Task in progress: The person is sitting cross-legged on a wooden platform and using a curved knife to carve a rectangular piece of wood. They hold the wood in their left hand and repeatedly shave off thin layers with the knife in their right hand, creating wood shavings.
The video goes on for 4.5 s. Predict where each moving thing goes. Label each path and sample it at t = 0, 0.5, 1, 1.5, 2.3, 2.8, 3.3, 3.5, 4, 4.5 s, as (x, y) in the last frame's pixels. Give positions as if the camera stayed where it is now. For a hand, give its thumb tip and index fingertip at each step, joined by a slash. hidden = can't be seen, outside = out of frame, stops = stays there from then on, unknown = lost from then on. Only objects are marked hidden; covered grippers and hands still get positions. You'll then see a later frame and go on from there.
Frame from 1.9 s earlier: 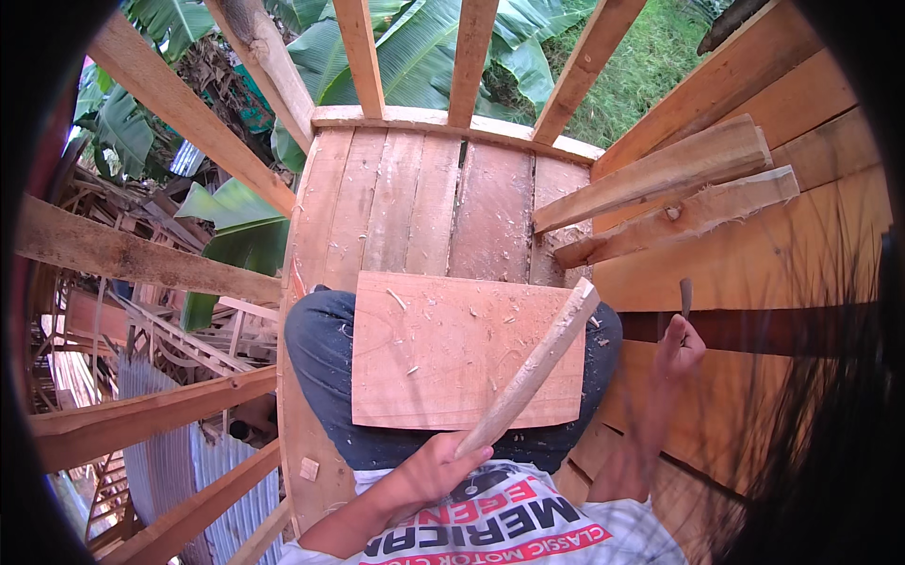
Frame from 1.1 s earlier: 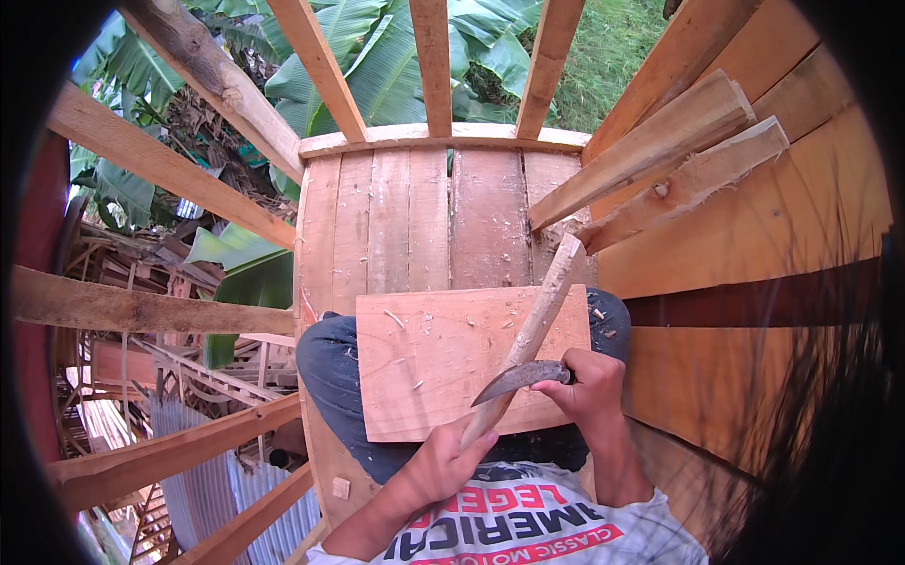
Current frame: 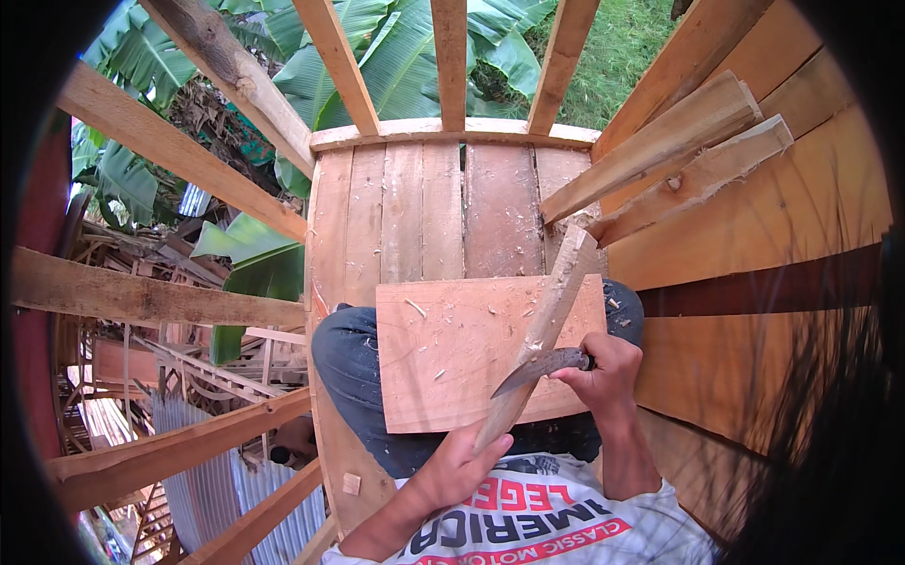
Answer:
long rectangular piece of wood: (530, 356) (503, 362) (514, 363) (518, 368) (487, 356) (500, 356) (510, 360) (506, 364) (511, 355) (530, 355)
curved knife: (549, 360) (577, 352) (537, 368) (543, 367) (510, 374) (514, 355) (516, 366) (524, 356) (531, 344) (544, 342)
left hand: (509, 438)/(503, 447) (488, 431)/(485, 438) (491, 437)/(476, 440) (496, 445)/(483, 448) (465, 437)/(465, 446) (480, 431)/(476, 439) (490, 438)/(488, 431) (489, 446)/(481, 439) (504, 449)/(480, 440) (509, 456)/(490, 444)
right hand: (542, 373)/(591, 362) (564, 372)/(600, 371) (537, 387)/(580, 379) (543, 379)/(595, 369) (546, 415)/(542, 405) (545, 402)/(540, 386) (553, 401)/(544, 389) (555, 400)/(548, 390) (561, 385)/(557, 369) (561, 378)/(572, 361)

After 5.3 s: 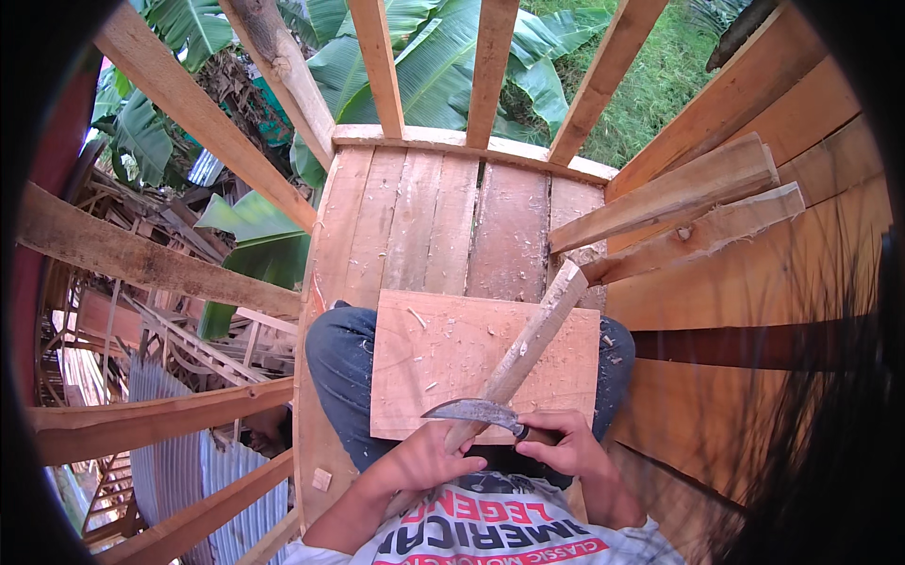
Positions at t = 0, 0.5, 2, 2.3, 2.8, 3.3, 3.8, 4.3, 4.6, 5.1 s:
long rectangular piece of wood: (509, 374) (512, 381) (505, 379) (503, 382) (507, 382) (504, 377) (509, 376) (515, 370) (532, 373) (516, 365)
curved knife: (486, 411) (512, 384) (526, 361) (506, 384) (523, 367) (537, 347) (540, 353) (545, 347) (559, 354) (509, 385)
left hand: (483, 464)/(470, 445) (485, 473)/(467, 461) (485, 463)/(466, 453) (485, 463)/(465, 452) (489, 463)/(469, 454) (488, 461)/(467, 453) (489, 460)/(469, 453) (493, 458)/(474, 449) (502, 465)/(481, 454) (496, 455)/(475, 444)
right hand: (522, 440)/(515, 425) (533, 439)/(528, 422) (544, 416)/(533, 403) (540, 419)/(529, 407) (545, 417)/(536, 409) (548, 409)/(540, 403) (546, 407)/(540, 403) (546, 402)/(547, 392) (552, 402)/(556, 388) (529, 435)/(526, 417)

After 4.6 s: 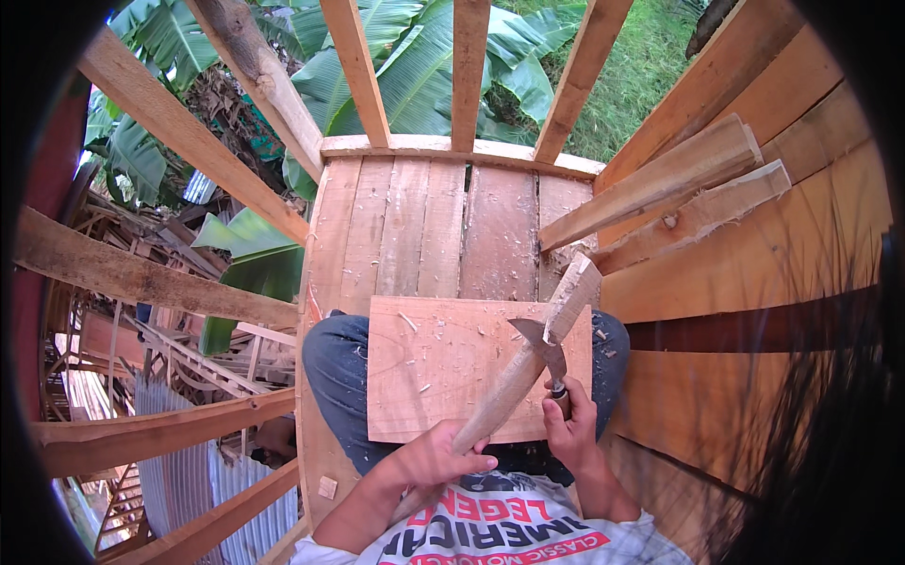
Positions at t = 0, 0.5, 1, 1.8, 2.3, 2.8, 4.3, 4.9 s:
curved knife: (549, 350) (501, 384) (508, 387) (548, 349) (542, 346) (537, 344) (544, 350) (539, 360)
left hand: (497, 463)/(476, 454) (492, 454)/(470, 445) (490, 459)/(474, 450) (487, 463)/(468, 453) (483, 466)/(463, 455) (484, 466)/(464, 454) (477, 462)/(462, 453) (484, 473)/(465, 462)
right hand: (545, 399)/(548, 385) (524, 433)/(520, 415) (536, 430)/(526, 418) (557, 401)/(557, 384) (553, 398)/(553, 379) (546, 405)/(545, 386) (540, 399)/(544, 400) (544, 423)/(543, 424)

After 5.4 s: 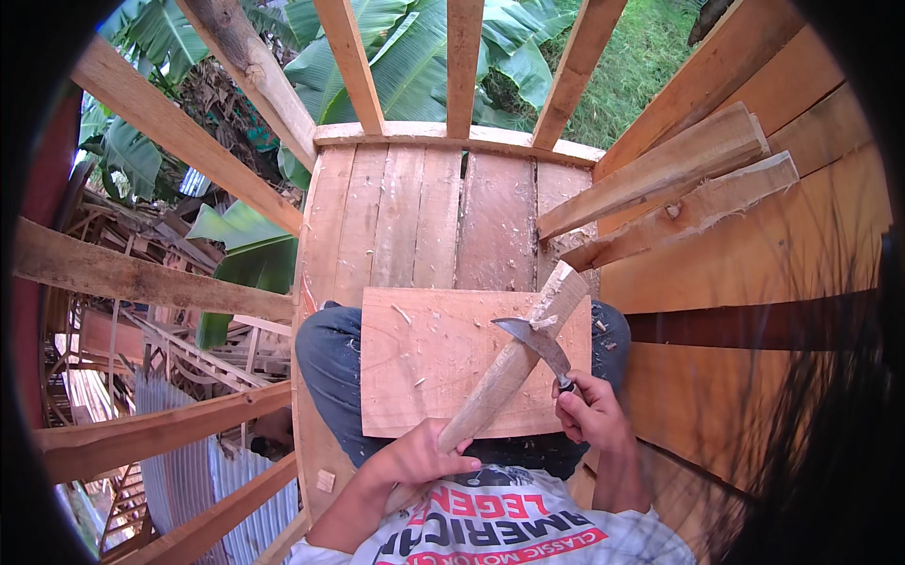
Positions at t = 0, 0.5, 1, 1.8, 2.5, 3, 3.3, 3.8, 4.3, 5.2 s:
curved knife: (544, 345) (550, 340) (546, 347) (517, 386) (543, 344) (550, 341) (533, 367) (506, 390) (537, 345) (542, 355)
left hand: (480, 471)/(462, 456) (485, 468)/(467, 455) (481, 470)/(465, 457) (476, 477)/(461, 461) (471, 476)/(459, 460) (469, 478)/(458, 458) (473, 471)/(456, 456) (470, 478)/(463, 461) (467, 483)/(461, 462) (462, 488)/(452, 464)
right hand: (559, 394)/(554, 397) (552, 388)/(560, 386) (554, 404)/(550, 405) (546, 422)/(538, 418) (559, 388)/(554, 386) (546, 388)/(557, 370) (557, 407)/(555, 400) (534, 426)/(529, 415) (554, 390)/(554, 377) (560, 393)/(551, 411)

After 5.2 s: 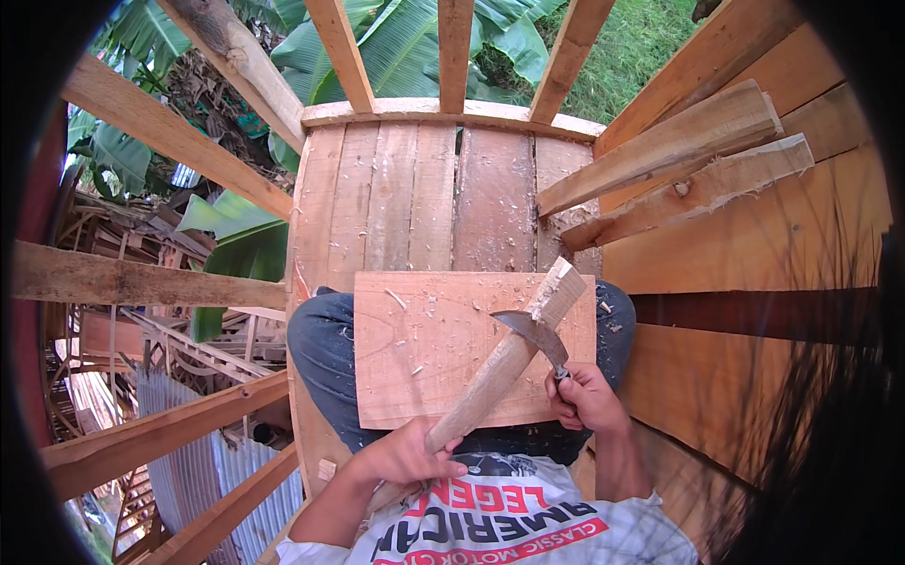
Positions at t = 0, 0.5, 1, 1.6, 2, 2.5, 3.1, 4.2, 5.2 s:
long rectangular piece of wood: (499, 367) (526, 378) (507, 370) (492, 372) (491, 367) (506, 373) (500, 366) (492, 361) (495, 355)
curved knife: (544, 338) (595, 326) (534, 348) (589, 327) (534, 337) (541, 338) (540, 328) (535, 322) (538, 314)
left hand: (463, 478)/(453, 452) (471, 494)/(461, 471) (466, 478)/(465, 450) (460, 480)/(444, 458) (464, 473)/(444, 452) (468, 478)/(458, 454) (463, 478)/(458, 452) (461, 471)/(453, 445) (469, 469)/(456, 440)
right hand: (564, 378)/(553, 396) (570, 367)/(569, 376) (541, 406)/(546, 421) (583, 388)/(579, 400) (548, 394)/(552, 402) (545, 392)/(548, 403) (553, 381)/(553, 395) (538, 380)/(542, 394) (540, 371)/(541, 382)

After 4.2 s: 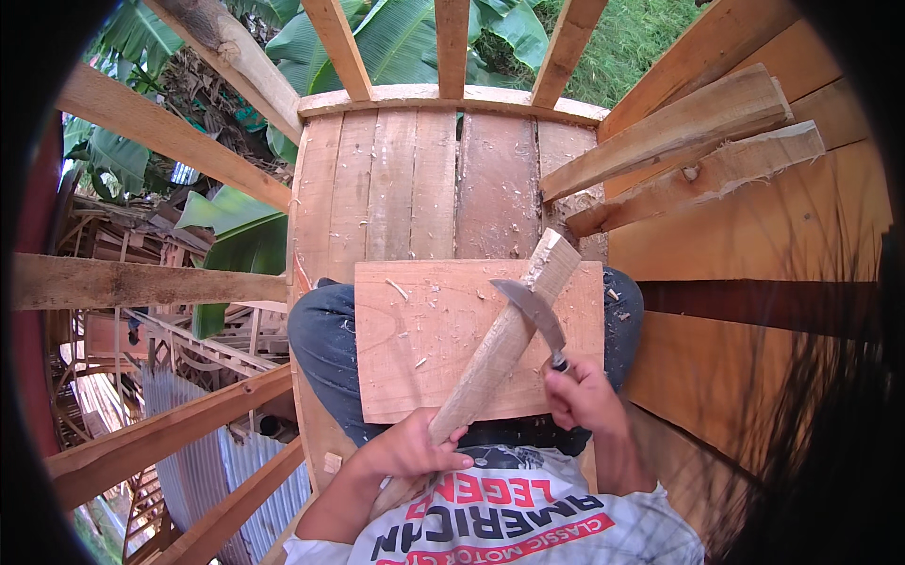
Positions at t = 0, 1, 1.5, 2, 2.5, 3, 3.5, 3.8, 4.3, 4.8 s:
long rectangular piece of wood: (498, 352) (501, 346) (528, 363) (503, 359) (506, 351) (507, 348) (526, 366) (523, 353) (517, 360) (512, 358)
curved knife: (542, 312) (545, 303) (659, 289) (520, 336) (553, 307) (551, 303) (656, 287) (560, 314) (521, 361) (560, 310)
left hand: (467, 465)/(458, 439) (474, 464)/(462, 434) (498, 474)/(487, 449) (479, 467)/(469, 439) (477, 468)/(466, 442) (482, 464)/(466, 438) (491, 483)/(484, 461) (488, 474)/(473, 446) (487, 475)/(473, 449) (477, 477)/(466, 450)
right hand: (546, 372)/(549, 387) (548, 363)/(548, 374) (612, 327)/(608, 336) (535, 384)/(540, 395) (567, 355)/(570, 370) (555, 358)/(557, 370) (618, 332)/(617, 346) (568, 372)/(572, 382) (548, 404)/(551, 411) (565, 372)/(568, 385)

